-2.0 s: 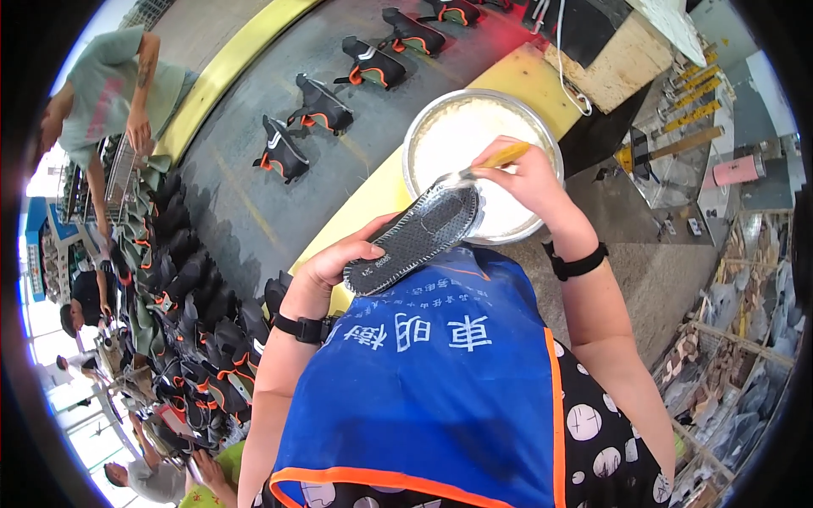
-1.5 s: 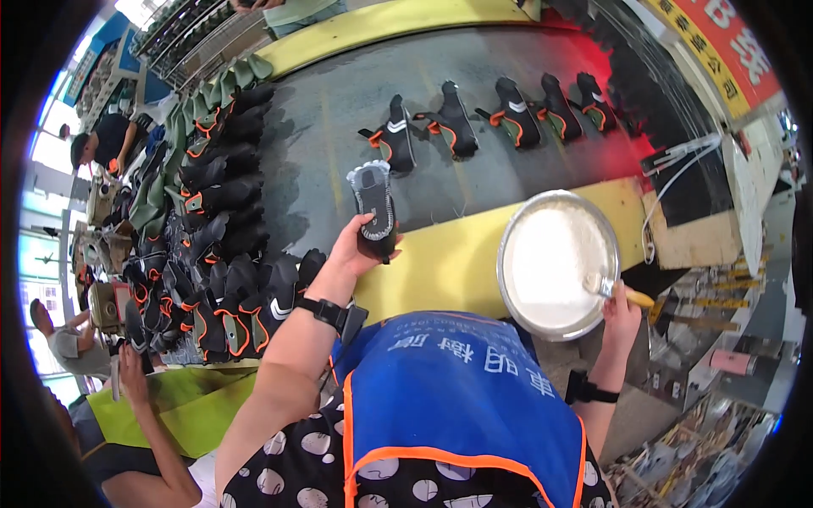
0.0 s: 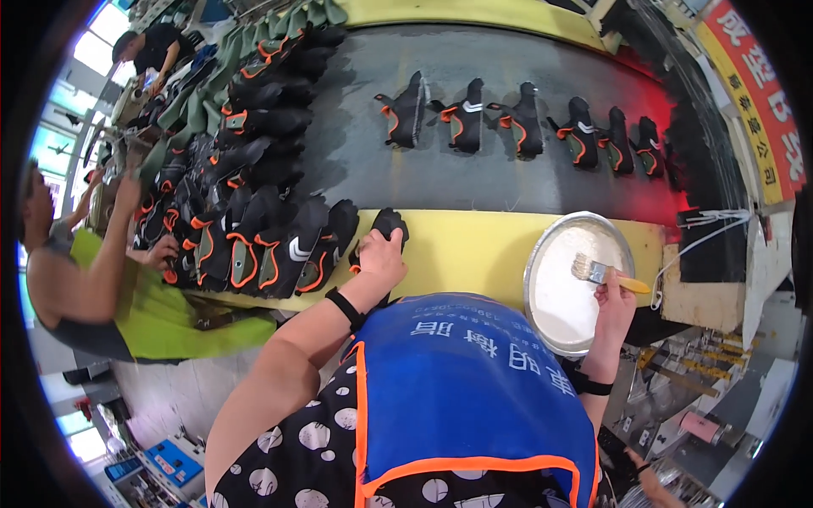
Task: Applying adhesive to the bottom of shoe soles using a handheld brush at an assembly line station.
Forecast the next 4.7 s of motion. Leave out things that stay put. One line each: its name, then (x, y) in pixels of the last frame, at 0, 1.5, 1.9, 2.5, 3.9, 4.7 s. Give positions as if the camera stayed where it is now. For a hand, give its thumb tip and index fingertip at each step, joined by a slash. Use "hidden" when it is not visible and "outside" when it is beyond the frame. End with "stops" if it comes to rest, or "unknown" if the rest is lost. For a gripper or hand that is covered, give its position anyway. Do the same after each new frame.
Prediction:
yellow-handled brush: (610, 277) (608, 314) (606, 309) (597, 302) (628, 307) (619, 306)
black shoe with white stripes and orange trim: hidden (443, 243) (457, 246) (570, 276) (610, 328) (600, 302)
left hand: (399, 264)/(389, 241) (402, 254)/(404, 213) (416, 235)/(418, 243) (510, 257)/(517, 236) (547, 298)/(547, 287) (532, 288)/(545, 257)
right hand: (613, 272)/(610, 269) (613, 307)/(606, 304) (607, 303)/(605, 301) (592, 299)/(596, 303) (618, 305)/(624, 301) (616, 296)/(616, 305)

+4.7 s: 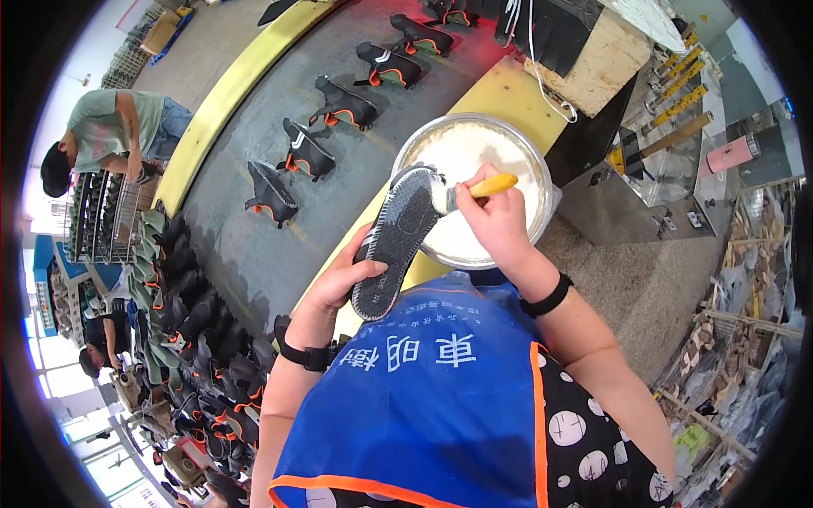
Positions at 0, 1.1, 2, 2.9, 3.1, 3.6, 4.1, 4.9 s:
yellow-handled brush: (475, 190) (481, 163) (426, 171) (521, 169) (497, 160) (477, 159) (488, 165) (466, 175)
black shoe with white stripes and orange trim: (396, 241) (399, 252) (381, 264) (266, 219) (266, 219) (269, 201) stops
black shoe with white stripes and orange trim: hidden hidden hidden (354, 331) (354, 331) (332, 326) (324, 318) (324, 318)
left hand: (382, 269)/(389, 226) (379, 273)/(392, 237) (353, 280)/(376, 253) (275, 226)/(253, 227) (282, 238)/(263, 241) (320, 315)/(307, 317) (175, 347)/(170, 339) (169, 316)/(145, 312)
right hand: (460, 188)/(473, 193) (456, 167)/(464, 164) (411, 187)/(415, 179) (511, 162)/(514, 167) (486, 157)/(490, 160) (470, 156)/(472, 156) (469, 161)/(471, 163) (452, 175)/(460, 174)

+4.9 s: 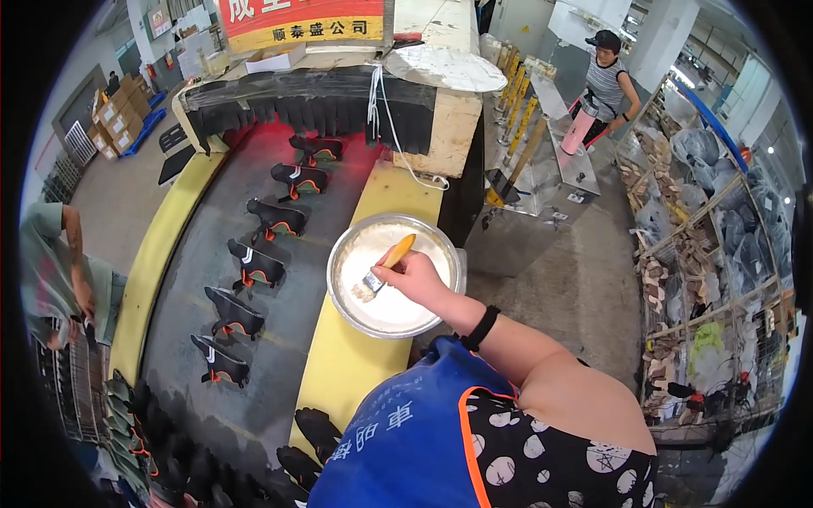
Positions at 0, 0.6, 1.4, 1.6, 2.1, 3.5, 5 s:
yellow-handled brush: (385, 267) (438, 250) (446, 254) (441, 259) (406, 266) (406, 269) (393, 286)
black shoe with orange trim: hidden (324, 365) (330, 366) (325, 377) (337, 375) (369, 356) (352, 343)
left hand: (174, 482)/(149, 481) (333, 379)/(329, 367) (350, 391)/(315, 377) (325, 394)/(337, 389) (337, 402)/(319, 374) (358, 375)/(358, 351) (357, 373)/(328, 337)
right hand: (375, 271)/(380, 269) (429, 248)/(426, 248) (441, 252)/(438, 254) (433, 262)/(433, 262) (399, 276)/(406, 271) (398, 280)/(399, 274) (379, 293)/(393, 291)

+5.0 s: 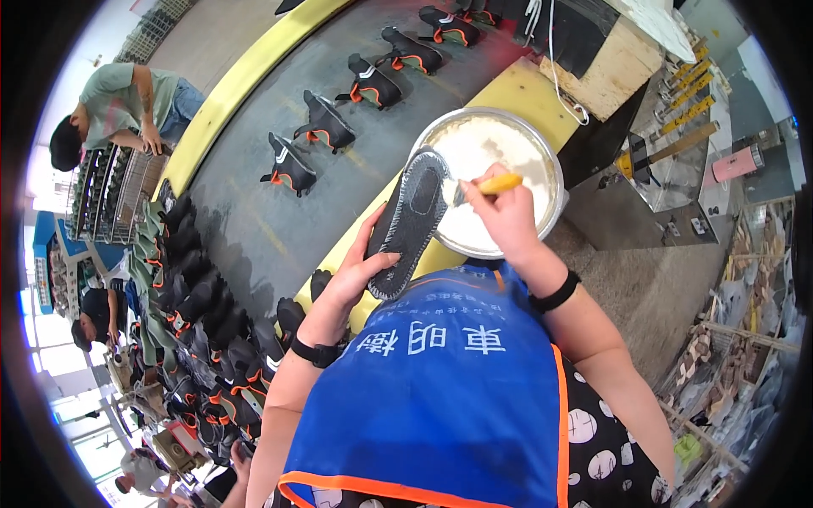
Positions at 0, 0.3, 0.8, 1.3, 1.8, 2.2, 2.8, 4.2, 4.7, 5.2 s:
yellow-handled brush: (483, 188) (465, 198) (512, 144) (534, 158) (485, 139) (488, 165) (502, 188) (503, 178) (494, 172) (485, 186)
black shoe with orange trim: (409, 224) (393, 228) (305, 224) (255, 195) (273, 183) stops
black shoe with white stripes and orange trim: (321, 286) (321, 286) (321, 286) (321, 286) (321, 286) (342, 299) (350, 259) (431, 241) (418, 242) (408, 229)
left hand: (396, 257)/(387, 206) (389, 259)/(382, 213) (321, 250)/(325, 232) (290, 211)/(260, 206) (310, 263)/(302, 262) (363, 323)/(338, 297) (369, 300)/(329, 260) (402, 253)/(423, 231) (387, 261)/(408, 230) (388, 261)/(392, 212)
right hand: (463, 187)/(480, 193) (448, 201)/(461, 204) (495, 143)/(498, 145) (527, 148)/(532, 155) (474, 134)/(480, 136) (480, 157)/(484, 160) (494, 193)/(502, 190) (492, 187)/(493, 176) (480, 174)/(490, 173) (470, 179)/(485, 189)

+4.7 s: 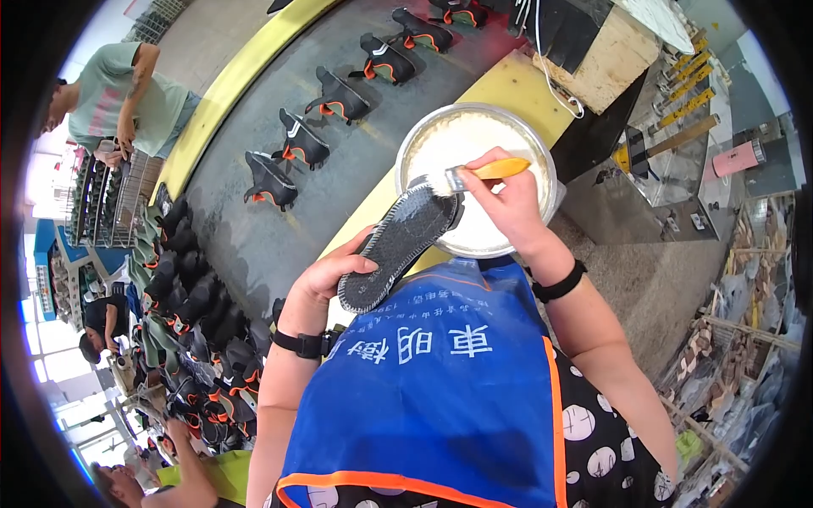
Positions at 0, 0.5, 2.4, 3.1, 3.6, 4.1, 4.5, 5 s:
yellow-handled brush: (478, 174) (469, 188) (516, 137) (464, 138) (448, 151) (517, 158) (521, 157) (515, 174)
black shoe with white stripes and orange trim: (400, 248) (392, 234) (257, 227) (263, 205) stops
black shoe with orange trim: hidden hidden (168, 289) (172, 275) (208, 236) (334, 242) (324, 238) (343, 242)
left hand: (370, 266)/(394, 232) (371, 266)/(377, 215) (276, 226)/(248, 232) (165, 288)/(160, 287) (194, 251)/(194, 241) (305, 251)/(310, 251) (305, 257)/(312, 258) (332, 273)/(339, 257)
right hand: (463, 176)/(474, 174) (454, 181)/(469, 191) (509, 130)/(516, 139) (456, 127)/(461, 132) (437, 148)/(445, 155) (506, 149)/(510, 157) (514, 149)/(516, 156) (505, 176)/(512, 176)

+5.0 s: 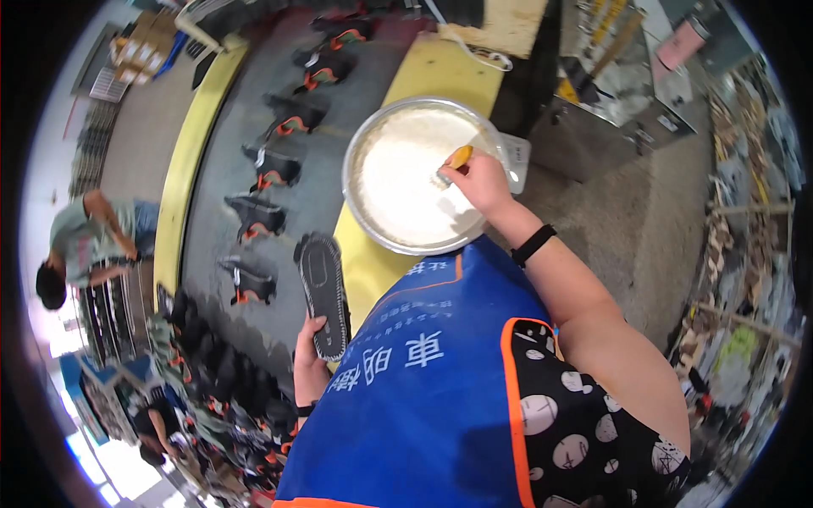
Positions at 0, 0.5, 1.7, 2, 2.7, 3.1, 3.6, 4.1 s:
yellow-handled brush: (452, 165) (445, 157) (402, 180) (406, 192) (399, 187) (369, 200) (368, 214) (386, 215)
black shoe with orange trim: (324, 293) (341, 268) (360, 286) (355, 277) (352, 271) (364, 290) (362, 298) (348, 292)
left hand: (324, 325)/(327, 306) (333, 300)/(328, 259) (343, 316)/(357, 270) (343, 311)/(341, 262) (351, 306)/(329, 255) (341, 313)/(364, 281) (333, 317)/(363, 290) (331, 325)/(341, 274)
right hand: (443, 173)/(451, 169) (431, 162)/(436, 158) (388, 196)/(392, 189) (388, 195)/(404, 195) (382, 196)/(397, 195) (356, 212)/(366, 205) (365, 234)/(361, 226) (372, 223)/(386, 222)

